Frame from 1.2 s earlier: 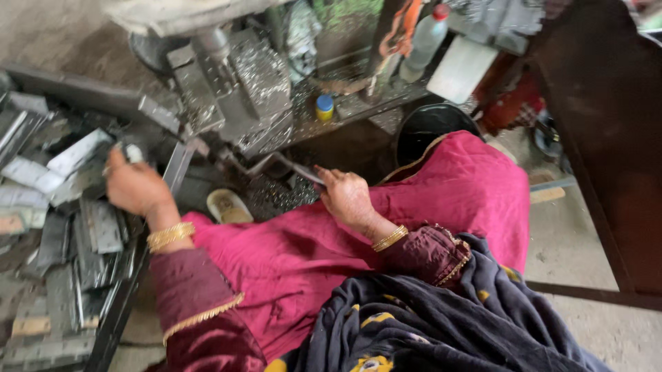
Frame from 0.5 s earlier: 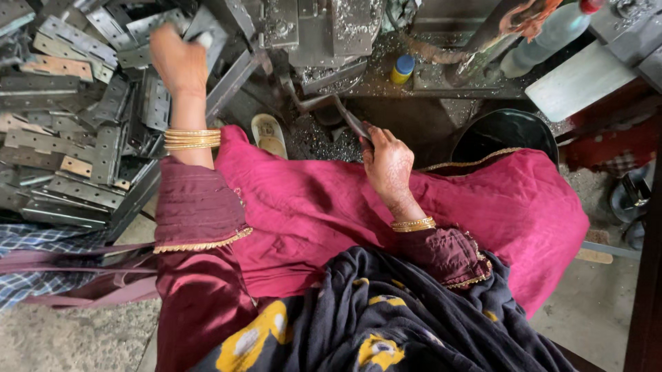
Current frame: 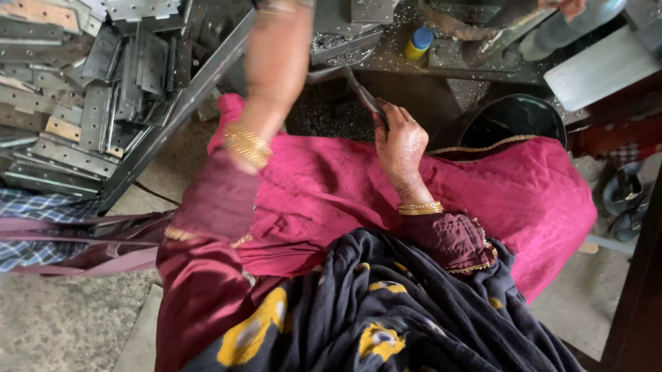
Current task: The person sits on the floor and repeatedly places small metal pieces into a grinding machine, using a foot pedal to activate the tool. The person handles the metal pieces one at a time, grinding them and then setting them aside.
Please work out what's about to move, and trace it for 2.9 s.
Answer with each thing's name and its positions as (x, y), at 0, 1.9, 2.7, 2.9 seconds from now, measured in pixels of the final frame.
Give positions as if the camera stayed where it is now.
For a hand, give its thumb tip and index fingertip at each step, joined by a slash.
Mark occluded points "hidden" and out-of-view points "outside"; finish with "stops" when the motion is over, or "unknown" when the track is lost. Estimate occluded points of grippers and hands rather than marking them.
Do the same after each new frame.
bent metal lever handle: (362, 93) (356, 94) (348, 110) (351, 105)
right hand: (378, 116)/(383, 102) (360, 119)/(376, 113) (359, 136)/(368, 127) (366, 114)/(372, 97)

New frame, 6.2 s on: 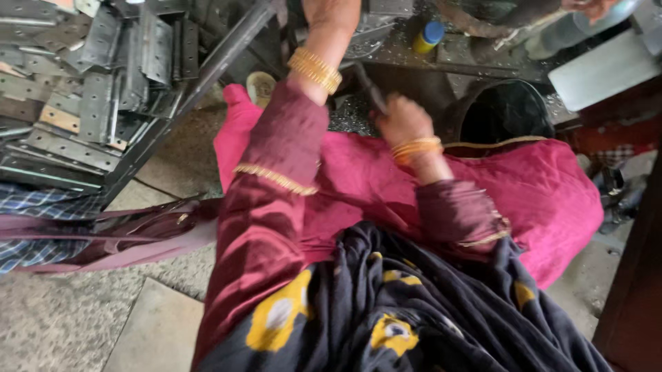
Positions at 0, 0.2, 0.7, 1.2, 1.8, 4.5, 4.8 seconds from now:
bent metal lever handle: (370, 88) (363, 95) (370, 91) (389, 72) (387, 63) (368, 81) (369, 89)
right hand: (374, 109)/(391, 105) (367, 111)/(382, 106) (367, 116)/(383, 112) (404, 76)/(410, 80) (399, 78)/(408, 75) (371, 104)/(390, 102) (369, 116)/(384, 110)

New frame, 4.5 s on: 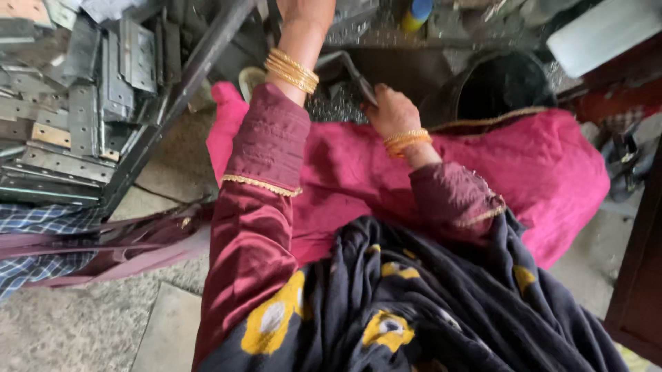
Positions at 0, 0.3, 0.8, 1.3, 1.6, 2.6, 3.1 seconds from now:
bent metal lever handle: (357, 77) (359, 86) (356, 84) (364, 77) (378, 60) (369, 62) (369, 64)
right hand: (361, 101)/(381, 96) (362, 114)/(377, 106) (358, 110)/(375, 101) (370, 104)/(385, 95) (380, 72)/(393, 64) (375, 70)/(390, 67) (373, 78)/(386, 66)

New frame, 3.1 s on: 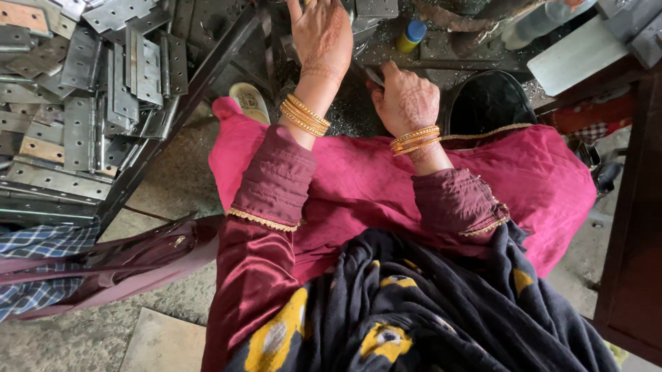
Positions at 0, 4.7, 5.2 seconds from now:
bent metal lever handle: (370, 74) (357, 92) (354, 94)
right hand: (374, 89)/(387, 77) (359, 116)/(378, 113) (361, 119)/(379, 116)

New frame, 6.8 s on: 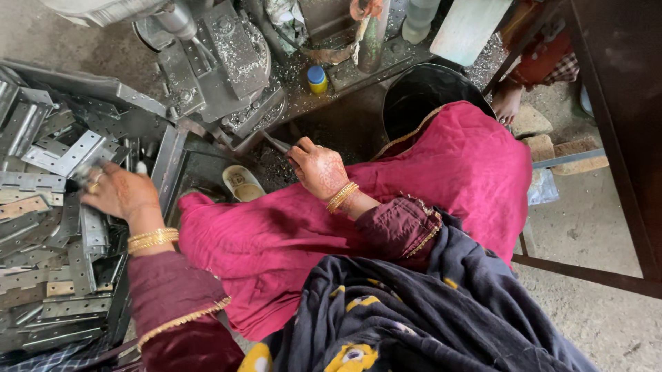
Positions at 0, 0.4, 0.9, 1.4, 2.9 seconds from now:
left hand: (138, 175)/(99, 166) (114, 198)/(102, 198) (125, 191)/(99, 188) (119, 219)/(109, 212) (116, 207)/(100, 198)

